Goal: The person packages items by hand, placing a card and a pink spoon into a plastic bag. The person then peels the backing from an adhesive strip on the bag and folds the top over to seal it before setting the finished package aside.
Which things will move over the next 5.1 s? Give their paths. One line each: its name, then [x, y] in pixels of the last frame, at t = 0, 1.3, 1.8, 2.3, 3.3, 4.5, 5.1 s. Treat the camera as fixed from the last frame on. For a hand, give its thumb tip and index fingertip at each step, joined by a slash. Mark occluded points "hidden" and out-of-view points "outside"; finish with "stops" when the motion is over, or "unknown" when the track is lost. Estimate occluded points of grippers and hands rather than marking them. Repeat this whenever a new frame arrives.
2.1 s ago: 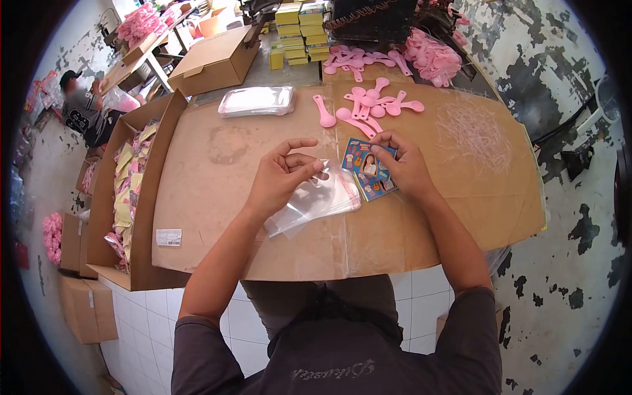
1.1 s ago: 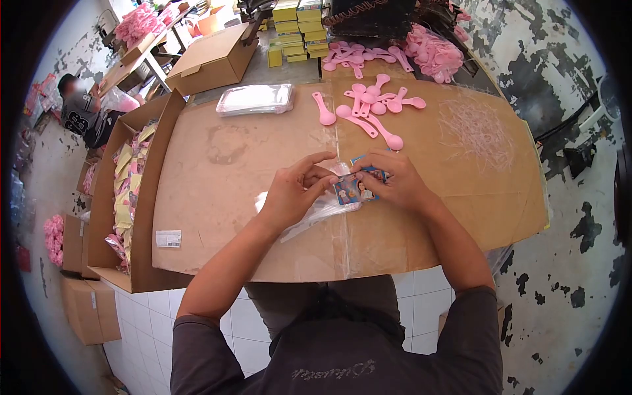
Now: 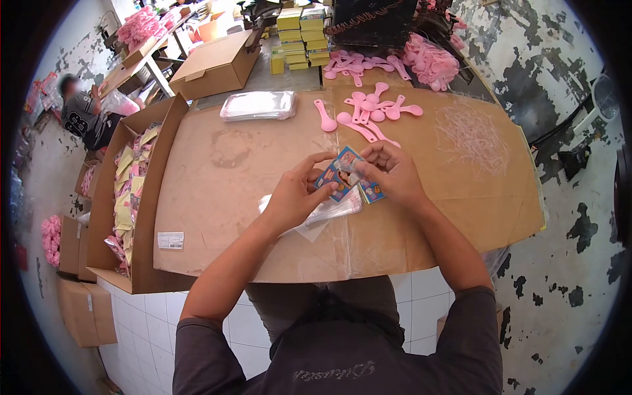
blue picture card with yellow back: [340, 174] [334, 203] [335, 202] [360, 195] [358, 223] [344, 202] [350, 186]
clear plastic bag: [328, 199] [332, 208] [331, 206] [364, 202] [358, 215] [344, 200] [350, 189]
pink plastic spoon: [381, 135] [362, 160] [334, 202] [372, 201] [355, 185] [344, 218] [345, 215]
left hand: [338, 184]/[335, 157] [345, 191]/[346, 174] [341, 186]/[346, 173] [339, 186]/[345, 161] [352, 184]/[352, 167] [331, 164]/[330, 149] [331, 165]/[336, 159]
right hand: [359, 167]/[358, 158] [374, 146]/[374, 120] [365, 172]/[356, 155] [377, 179]/[369, 179] [362, 179]/[366, 168] [358, 180]/[350, 163] [364, 164]/[357, 160]

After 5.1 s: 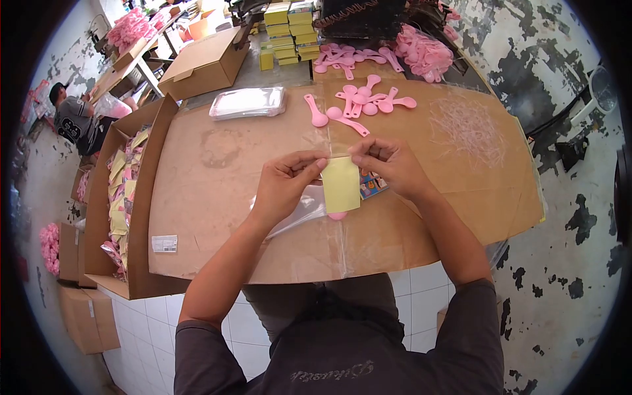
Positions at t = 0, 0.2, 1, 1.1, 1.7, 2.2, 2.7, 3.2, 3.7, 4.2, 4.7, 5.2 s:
blue picture card with yellow back: [341, 185] [344, 186] [343, 181] [342, 180] [112, 228] hidden hidden hidden hidden hidden hidden hidden
clear plastic bag: [341, 188] [344, 189] [343, 184] [342, 183] [112, 228] hidden hidden hidden hidden hidden hidden hidden
blue picture card with yellow back: [372, 184] [372, 184] [372, 177] [372, 176] [371, 171] [371, 155] [366, 152] [346, 187] [328, 185] [318, 191] [315, 193] [317, 200]
clear plastic bag: hidden hidden hidden hidden [304, 200] [315, 196] [305, 200] [307, 208] [314, 205] [304, 207] [305, 208] [313, 210]
pink plastic spoon: [388, 101] [388, 101] [388, 101] [388, 101] [388, 101] [388, 101] [388, 101] [388, 101] [388, 101] [388, 101] [371, 126] [344, 164]
left hand: [321, 162]/[327, 156] [322, 165]/[328, 158] [321, 161]/[323, 149] [326, 168]/[327, 153] [209, 172]/[215, 152] [313, 176]/[310, 168] [314, 172]/[309, 165] [329, 185]/[328, 160] [328, 180]/[325, 155] [324, 177]/[324, 156] [320, 174]/[326, 162] [326, 182]/[331, 171]
right hand: [356, 159]/[349, 155] [360, 161]/[351, 158] [356, 183]/[345, 157] [357, 183]/[346, 157] [380, 165]/[377, 151] [382, 153]/[377, 145] [374, 150]/[370, 140] [350, 174]/[341, 162] [343, 177]/[338, 158] [390, 108]/[383, 97] [383, 124]/[366, 114] [356, 163]/[335, 147]

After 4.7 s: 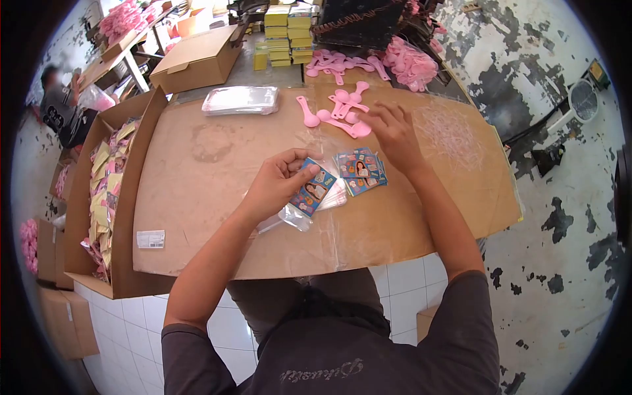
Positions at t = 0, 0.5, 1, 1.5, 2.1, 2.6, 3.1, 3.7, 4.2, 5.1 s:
blue picture card with yellow back: [311, 188] [311, 194] [309, 206] [306, 212] [345, 170] [341, 199] [338, 203] [343, 197] [313, 190] [317, 187]
clear plastic bag: [303, 200] [309, 203] [312, 207] [307, 213] [349, 180] [342, 194] [340, 194] [343, 189] [316, 185] [318, 184]
pink plastic spoon: [363, 127] [340, 160] [329, 183] [313, 207] [355, 186] [347, 176] [345, 177] [335, 169] [328, 164] [320, 161]
left hand: [318, 168]/[322, 158] [322, 177]/[326, 167] [326, 182]/[330, 176] [326, 178]/[332, 181] [323, 175]/[329, 162] [347, 180]/[350, 162] [341, 168]/[347, 160] [345, 182]/[340, 152] [325, 159]/[326, 135] [306, 149]/[312, 147]
right hand: [374, 127]/[360, 116] [351, 160]/[334, 143] [342, 176]/[329, 159] [332, 190]/[316, 173] [361, 165]/[363, 158] [353, 163]/[353, 152] [359, 151]/[358, 135] [354, 159]/[353, 151] [446, 139]/[445, 138] [331, 166]/[322, 154]

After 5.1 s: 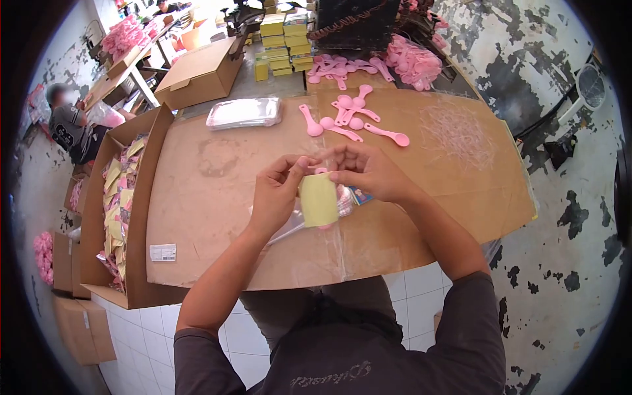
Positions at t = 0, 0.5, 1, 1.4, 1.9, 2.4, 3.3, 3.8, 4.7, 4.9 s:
blue picture card with yellow back: [319, 199] [337, 195] [336, 196] [334, 198] [330, 193] [171, 173] hidden hidden hidden hidden
clear plastic bag: [319, 197] [337, 193] [336, 196] [334, 199] [330, 194] [174, 173] hidden hidden hidden hidden
pink plastic spoon: [321, 173] [336, 169] [337, 170] [337, 223] [334, 220] [197, 167] hidden hidden hidden hidden
blue picture card with yellow back: hidden hidden hidden hidden hidden [365, 172] [348, 200] [348, 176] [342, 192] [333, 182]
clear plastic bag: hidden hidden hidden hidden hidden [301, 206] [306, 204] [298, 210] [306, 223] [310, 219]
left hand: [305, 162]/[313, 159] [318, 172]/[320, 162] [313, 176]/[320, 168] [317, 176]/[320, 169] [315, 172]/[313, 160] [154, 194]/[158, 181] [306, 185]/[305, 179] [299, 171]/[298, 161] [326, 192]/[327, 193] [325, 187]/[324, 183]
right hand: [332, 177]/[322, 166] [344, 168]/[340, 163] [353, 171]/[345, 167] [350, 176]/[344, 171] [344, 191]/[333, 164] [372, 178]/[366, 161] [353, 199]/[346, 192] [353, 173]/[351, 168] [345, 183]/[337, 171] [347, 169]/[343, 153]

